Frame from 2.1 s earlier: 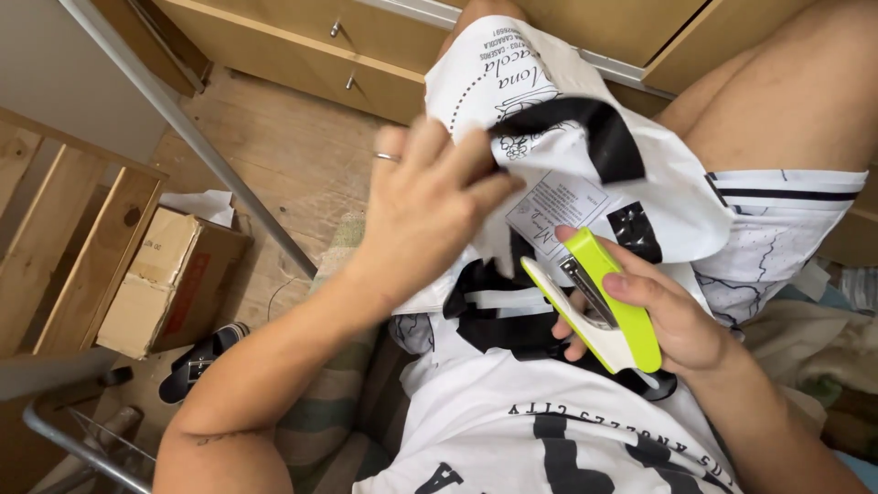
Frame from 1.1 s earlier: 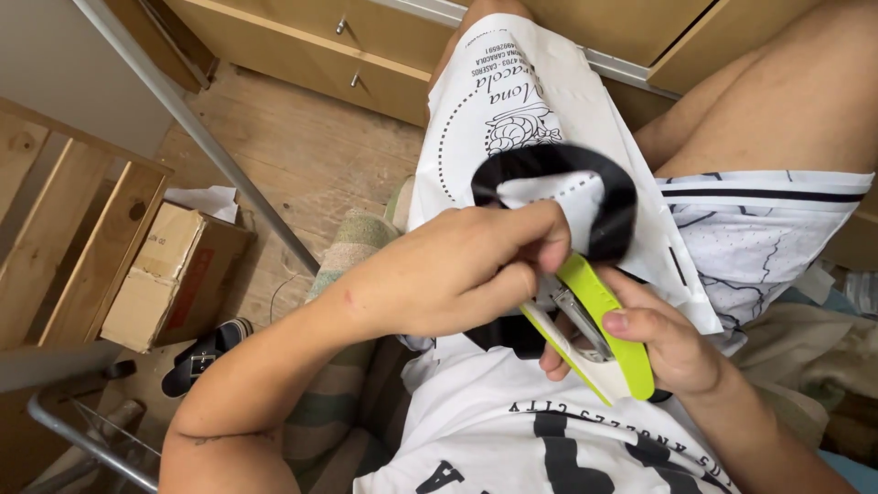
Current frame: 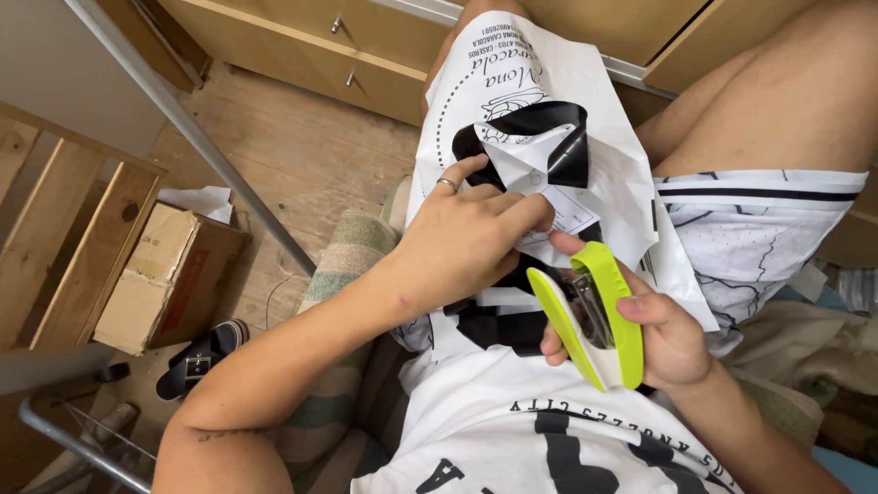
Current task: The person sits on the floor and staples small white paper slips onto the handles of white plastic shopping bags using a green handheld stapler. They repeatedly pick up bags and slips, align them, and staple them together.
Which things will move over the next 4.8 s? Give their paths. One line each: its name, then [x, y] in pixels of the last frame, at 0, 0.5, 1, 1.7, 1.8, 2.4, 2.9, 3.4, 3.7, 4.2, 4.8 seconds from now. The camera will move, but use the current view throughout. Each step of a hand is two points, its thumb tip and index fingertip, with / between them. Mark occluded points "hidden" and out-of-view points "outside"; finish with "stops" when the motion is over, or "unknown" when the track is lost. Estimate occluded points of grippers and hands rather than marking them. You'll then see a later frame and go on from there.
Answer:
green and white stapler: [590, 316] [597, 311] [593, 314] [606, 328] [610, 331] [627, 352] [609, 323] [613, 307] stops
white printed paper slip: [565, 215] [573, 214] [574, 221] [563, 246] [565, 246] [562, 225] [565, 225] [566, 234] stops
left hand: [505, 241]/[531, 222] [534, 262]/[533, 214] [527, 238]/[535, 230] [538, 239]/[539, 246] [538, 244]/[544, 248] [542, 232]/[546, 243] [555, 237]/[549, 254] [554, 249]/[556, 257] [555, 252]/[567, 258] [560, 255]/[579, 259] [556, 254]/[574, 257]
right hand: [618, 304]/[556, 238] [623, 295]/[564, 236] [619, 301]/[566, 235] [635, 309]/[575, 245] [638, 310]/[577, 247] [664, 329]/[620, 265] [641, 300]/[604, 264] [638, 286]/[617, 251] [629, 277]/[619, 247] [629, 279]/[618, 246] [620, 283]/[617, 252]

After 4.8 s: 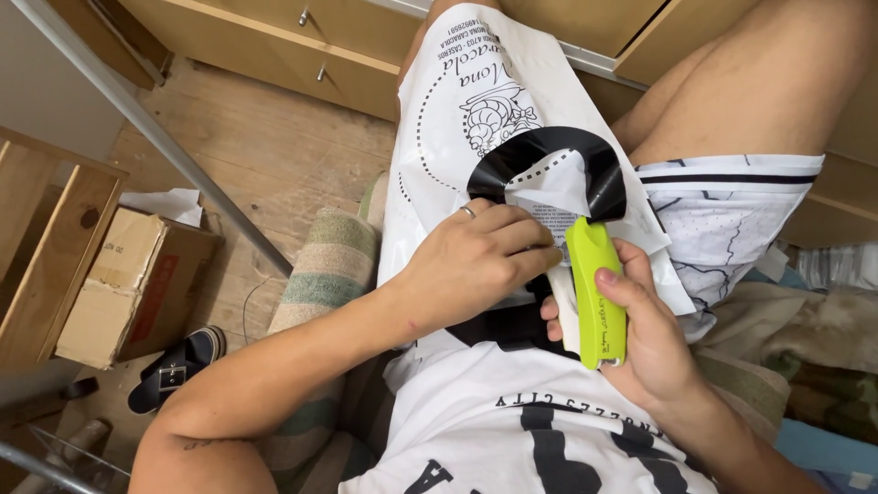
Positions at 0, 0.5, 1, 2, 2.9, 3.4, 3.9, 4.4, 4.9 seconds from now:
green and white stapler: [591, 292] [586, 296] [596, 295] [595, 301] [592, 312] [605, 313] [636, 355] [871, 455] outside
white plastic bag with black handles: [502, 148] [505, 148] [509, 151] [513, 150] [513, 156] [508, 174] [528, 168] outside hidden
left hand: [536, 247]/[554, 249] [546, 257]/[560, 255] [544, 260]/[559, 261] [549, 262]/[563, 265] [537, 232]/[497, 220] [430, 187]/[413, 235] [439, 166]/[462, 133] unknown
right hand: [599, 273]/[595, 243] [600, 264]/[591, 238] [610, 254]/[592, 250] [609, 249]/[602, 248] [595, 256]/[577, 228] [614, 250]/[605, 229] [662, 310]/[614, 270] outside/[819, 384] outside

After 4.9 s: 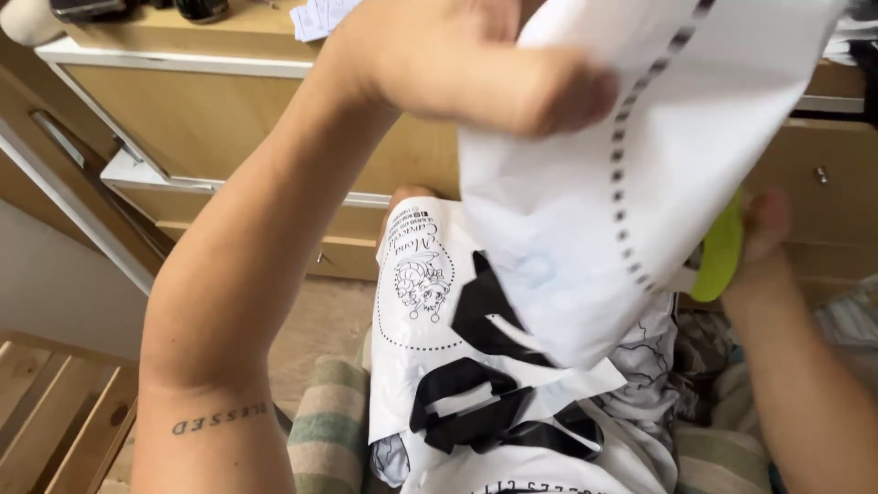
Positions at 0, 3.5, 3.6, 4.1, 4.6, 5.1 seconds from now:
green and white stapler: [716, 254] [596, 322] [606, 345] [598, 388] [585, 382] [583, 383]
right hand: [826, 181]/[743, 147] [594, 282]/[551, 264] [612, 300]/[556, 278] [609, 344]/[548, 315] [594, 344]/[549, 313] [579, 360]/[550, 319]

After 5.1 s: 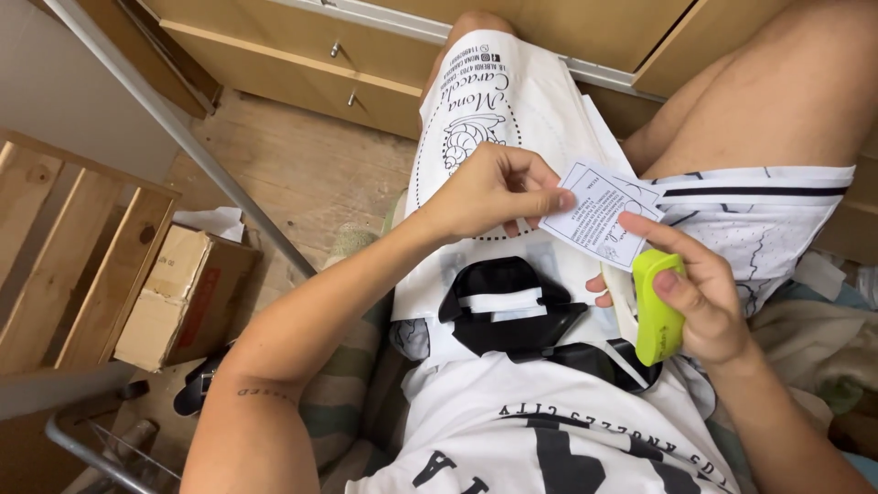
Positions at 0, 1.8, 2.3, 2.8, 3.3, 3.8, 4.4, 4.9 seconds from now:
green and white stapler: [648, 305] [671, 292] [670, 301] [659, 280] [650, 310] [653, 317] [646, 305] [687, 334]
white plastic bag with black handles: [497, 172] [497, 172] [497, 172] [497, 172] [486, 195] [498, 188] [512, 174] [517, 174]
white printed paper slip: [601, 217] [638, 189] [629, 205] [618, 200] [583, 241] [581, 260] [581, 234] [614, 259]
left hand: [570, 200]/[557, 206] [456, 37]/[460, 25] [514, 291]/[497, 261] [545, 345]/[557, 322] [547, 348]/[582, 318] [500, 278]/[512, 251] [548, 289]/[543, 231] [541, 273]/[541, 253]
right hand: [654, 279]/[628, 222] [692, 257]/[664, 202] [686, 256]/[656, 212] [659, 228]/[641, 203] [647, 265]/[602, 242] [639, 287]/[598, 256] [634, 273]/[607, 234] [672, 290]/[637, 258]

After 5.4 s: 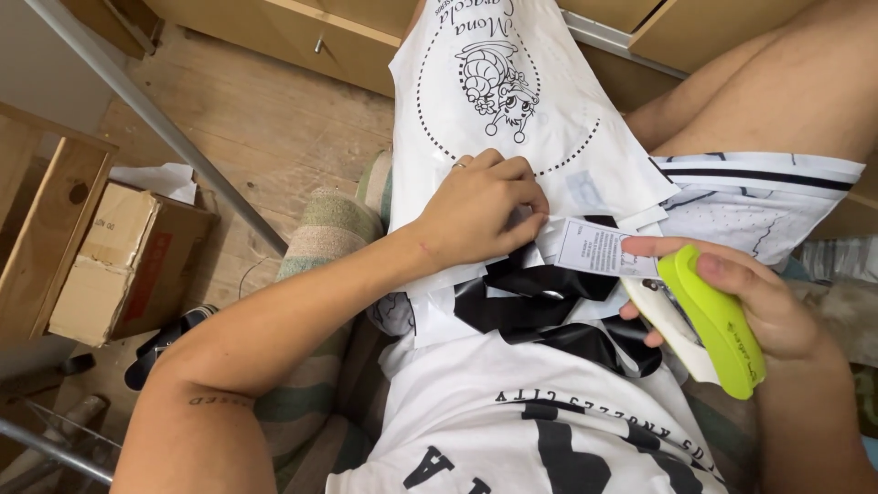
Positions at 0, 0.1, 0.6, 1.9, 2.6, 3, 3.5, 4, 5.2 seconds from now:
green and white stapler: [697, 321] [694, 320] [692, 326] [641, 325] [627, 307] [613, 317] [629, 317] [638, 318] [614, 319]
white printed paper slip: [605, 248] [601, 243] [602, 236] [587, 229] [579, 226] [583, 236] [567, 224] [576, 215] [574, 205]
left hand: [539, 218]/[539, 217] [541, 217]/[540, 216] [547, 216]/[544, 213] [553, 209]/[554, 210] [554, 213]/[553, 212] [568, 242]/[570, 235] [561, 258]/[540, 217] [549, 250]/[542, 210] [550, 207]/[563, 192]
right hand: [699, 260]/[632, 248] [700, 258]/[630, 246] [711, 256]/[632, 245] [638, 270]/[600, 215] [640, 246]/[583, 218] [621, 275]/[586, 215] [655, 274]/[581, 243] [676, 270]/[593, 241] [640, 279]/[576, 211]

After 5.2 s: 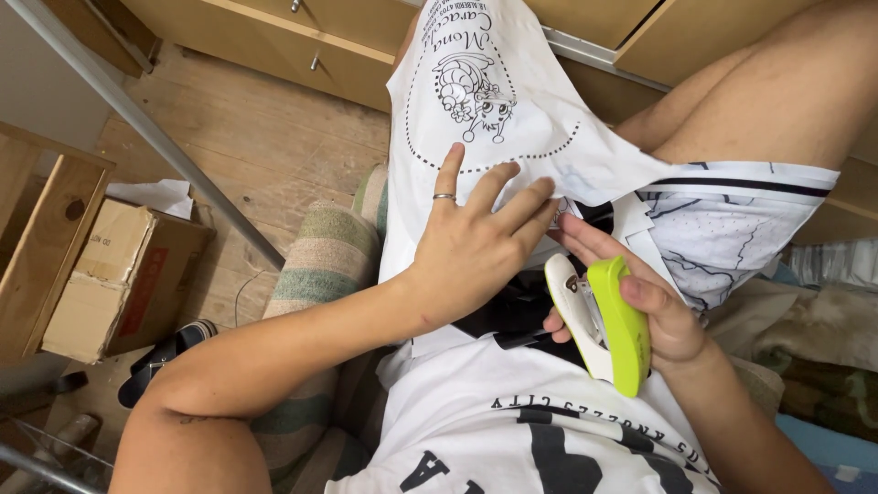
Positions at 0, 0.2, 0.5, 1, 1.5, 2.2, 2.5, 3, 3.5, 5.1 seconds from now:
green and white stapler: [601, 324] [600, 326] [599, 326] [599, 285] [600, 274] [596, 274] [599, 277] [601, 272] [605, 273] [611, 256]
white plastic bag with black handles: [499, 134] [505, 130] [499, 141] [499, 143] [503, 145] [506, 145] [510, 144] [519, 139] [508, 147] [518, 141]
white printed paper slip: [560, 214] [561, 212] [549, 222] [557, 225] [555, 234] hidden hidden hidden hidden hidden
left hand: [537, 216]/[550, 202] [542, 213]/[557, 191] [531, 210]/[529, 221] [536, 224]/[531, 223] [549, 229]/[537, 230] [553, 240]/[541, 228] [555, 241]/[561, 202] [566, 244]/[582, 197] [547, 222]/[549, 231] [426, 155]/[385, 195]
right hand: [623, 284]/[563, 220] [621, 288]/[561, 218] [620, 278]/[560, 229] [609, 254]/[577, 242] [610, 239]/[592, 249] [601, 242]/[599, 251] [600, 248]/[604, 252] [603, 241]/[602, 248] [610, 240]/[612, 252] [620, 225]/[625, 233]

